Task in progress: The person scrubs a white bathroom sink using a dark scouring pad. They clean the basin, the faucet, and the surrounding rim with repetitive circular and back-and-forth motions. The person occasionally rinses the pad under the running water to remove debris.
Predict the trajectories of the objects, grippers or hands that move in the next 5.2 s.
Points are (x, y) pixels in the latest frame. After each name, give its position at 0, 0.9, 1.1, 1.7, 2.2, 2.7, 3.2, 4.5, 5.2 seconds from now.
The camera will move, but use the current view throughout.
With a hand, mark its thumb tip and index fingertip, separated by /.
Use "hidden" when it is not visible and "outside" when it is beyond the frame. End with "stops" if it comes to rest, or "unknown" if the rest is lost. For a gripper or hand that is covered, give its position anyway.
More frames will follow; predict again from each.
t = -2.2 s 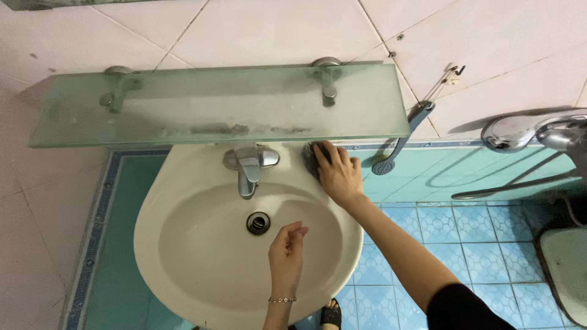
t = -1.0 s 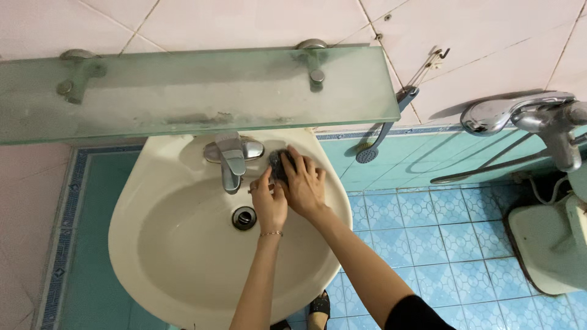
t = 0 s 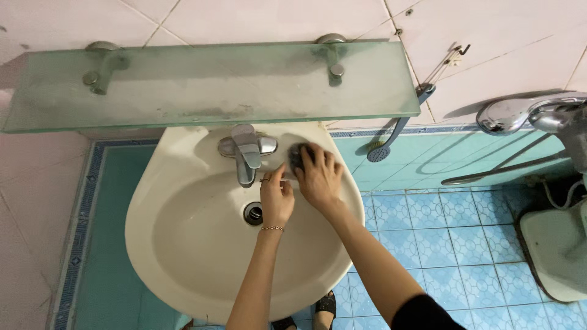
dark steel wool scouring pad: (300, 157) (270, 141) (296, 150) (309, 140) (304, 140) (305, 142) (303, 139) (324, 148) (330, 137)
left hand: (285, 183)/(284, 164) (279, 176)/(275, 161) (284, 176)/(278, 161) (294, 178)/(289, 163) (297, 178)/(291, 162) (298, 178)/(292, 164) (298, 180)/(293, 164) (306, 183)/(302, 169) (298, 185)/(294, 172)
right hand: (298, 172)/(304, 149) (280, 148)/(273, 127) (303, 165)/(294, 144) (318, 148)/(309, 126) (311, 152)/(303, 128) (315, 155)/(304, 132) (310, 150)/(301, 128) (327, 161)/(327, 137) (328, 147)/(335, 126)

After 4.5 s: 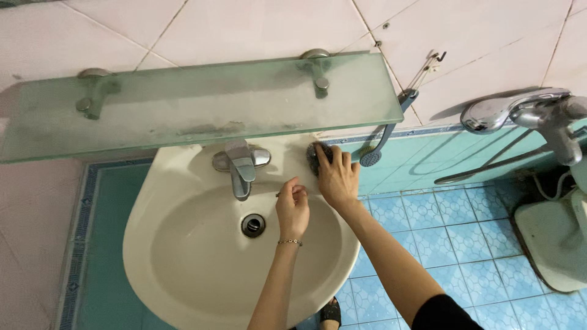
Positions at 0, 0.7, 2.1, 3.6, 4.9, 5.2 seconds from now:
dark steel wool scouring pad: (317, 157) (322, 146) (280, 302) (279, 181) (284, 162) (283, 164)
left hand: (302, 192)/(298, 179) (295, 195)/(291, 182) (282, 214)/(278, 201) (278, 202)/(273, 187) (284, 195)/(280, 183) (286, 196)/(280, 181)
right hand: (322, 169)/(320, 146) (322, 156)/(327, 135) (281, 313)/(276, 300) (281, 196)/(278, 172) (294, 169)/(283, 152) (291, 172)/(283, 155)

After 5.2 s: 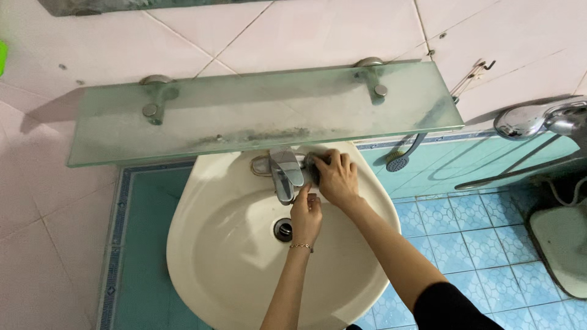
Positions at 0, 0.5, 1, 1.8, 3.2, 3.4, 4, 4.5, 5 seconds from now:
dark steel wool scouring pad: (314, 167) (307, 184) (308, 183) hidden (240, 184) (244, 174) (242, 183) (216, 187) (215, 170)
left hand: (317, 198)/(310, 183) (291, 207)/(289, 196) (297, 206)/(299, 193) (278, 206)/(277, 190) (246, 201)/(237, 176) (248, 187)/(246, 162) (250, 201)/(245, 179) (228, 201)/(217, 184) (234, 189)/(213, 156)
right hand: (322, 174)/(313, 158) (295, 204)/(301, 183) (306, 197)/(306, 173) (284, 202)/(292, 192) (255, 223)/(262, 186) (255, 225)/(260, 187) (258, 238)/(264, 201) (255, 246)/(262, 207) (257, 244)/(260, 206)

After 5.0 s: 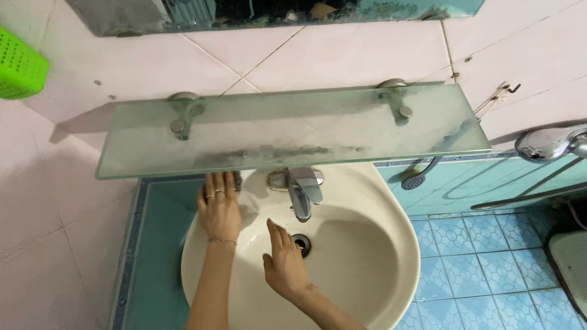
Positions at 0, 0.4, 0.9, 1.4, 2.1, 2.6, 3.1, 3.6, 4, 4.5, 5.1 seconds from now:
dark steel wool scouring pad: (229, 182) (199, 222) (213, 200) (247, 201) (251, 183) (322, 211) (254, 201) (339, 200) (326, 197) (338, 183) (343, 172)
left hand: (246, 202)/(227, 169) (211, 239)/(197, 218) (226, 219)/(215, 197) (255, 217)/(247, 197) (262, 196)/(254, 178) (322, 219)/(320, 198) (268, 220)/(257, 197) (341, 218)/(337, 197) (336, 209)/(323, 189) (316, 235)/(318, 219) (313, 242)/(317, 233)
right hand: (267, 258)/(272, 220) (218, 241)/(215, 213) (218, 220)/(218, 199) (265, 217)/(271, 200) (289, 228)/(289, 220) (337, 217)/(339, 206) (346, 216)/(350, 204) (378, 226)/(382, 213) (358, 220)/(353, 205) (331, 200)/(335, 176) (347, 184)/(340, 172)

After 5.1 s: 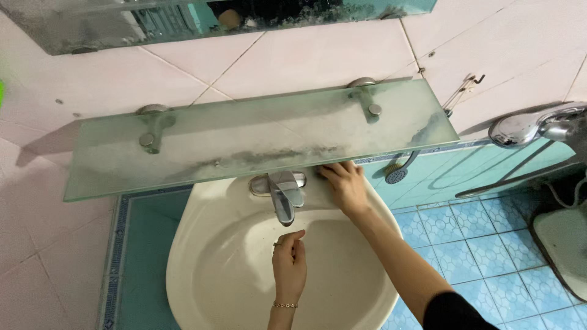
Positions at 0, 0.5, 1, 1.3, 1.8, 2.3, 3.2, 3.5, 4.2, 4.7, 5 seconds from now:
dark steel wool scouring pad: (326, 171) (342, 170) (344, 169) (356, 181) (369, 206) (346, 196) (344, 186) (356, 206) (332, 186) stops
left hand: (300, 243)/(304, 233) (315, 234)/(314, 220) (322, 226)/(319, 212) (323, 225)/(318, 212) (323, 229)/(319, 215) (332, 231)/(327, 216) (328, 239)/(322, 223) (324, 235)/(318, 220) (322, 229)/(317, 215) (320, 228)/(315, 213) (317, 227)/(312, 213)
right hand: (330, 181)/(323, 171) (343, 181)/(339, 164) (347, 183)/(342, 164) (356, 198)/(356, 176) (366, 227)/(358, 203) (345, 216)/(338, 192) (342, 204)/(336, 182) (351, 225)/(347, 201) (325, 204)/(325, 179) stops

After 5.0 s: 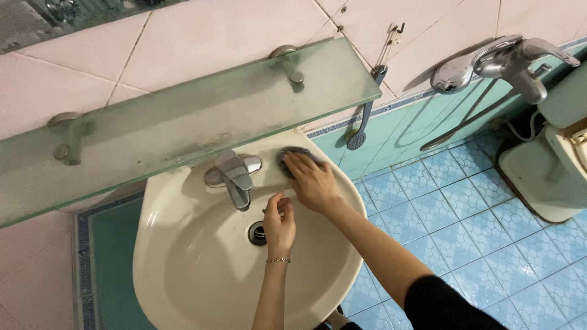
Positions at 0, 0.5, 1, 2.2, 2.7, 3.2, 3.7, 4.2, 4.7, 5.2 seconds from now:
dark steel wool scouring pad: (295, 160) (312, 143) (314, 144) (278, 177) (303, 172) (298, 180) (287, 176) (221, 200) (297, 169) (286, 179)
left hand: (290, 206)/(283, 193) (290, 206)/(284, 192) (289, 208)/(283, 194) (274, 211)/(267, 199) (273, 215)/(262, 203) (265, 215)/(256, 205) (263, 214)/(255, 204) (222, 233)/(213, 225) (239, 226)/(229, 217) (263, 221)/(254, 210)
right hand: (292, 183)/(288, 155) (311, 162)/(314, 135) (317, 163)/(318, 138) (278, 203)/(266, 176) (302, 194)/(294, 167) (299, 201)/(288, 175) (289, 198)/(277, 173) (224, 224)/(210, 199) (300, 191)/(287, 167) (292, 200)/(273, 183)

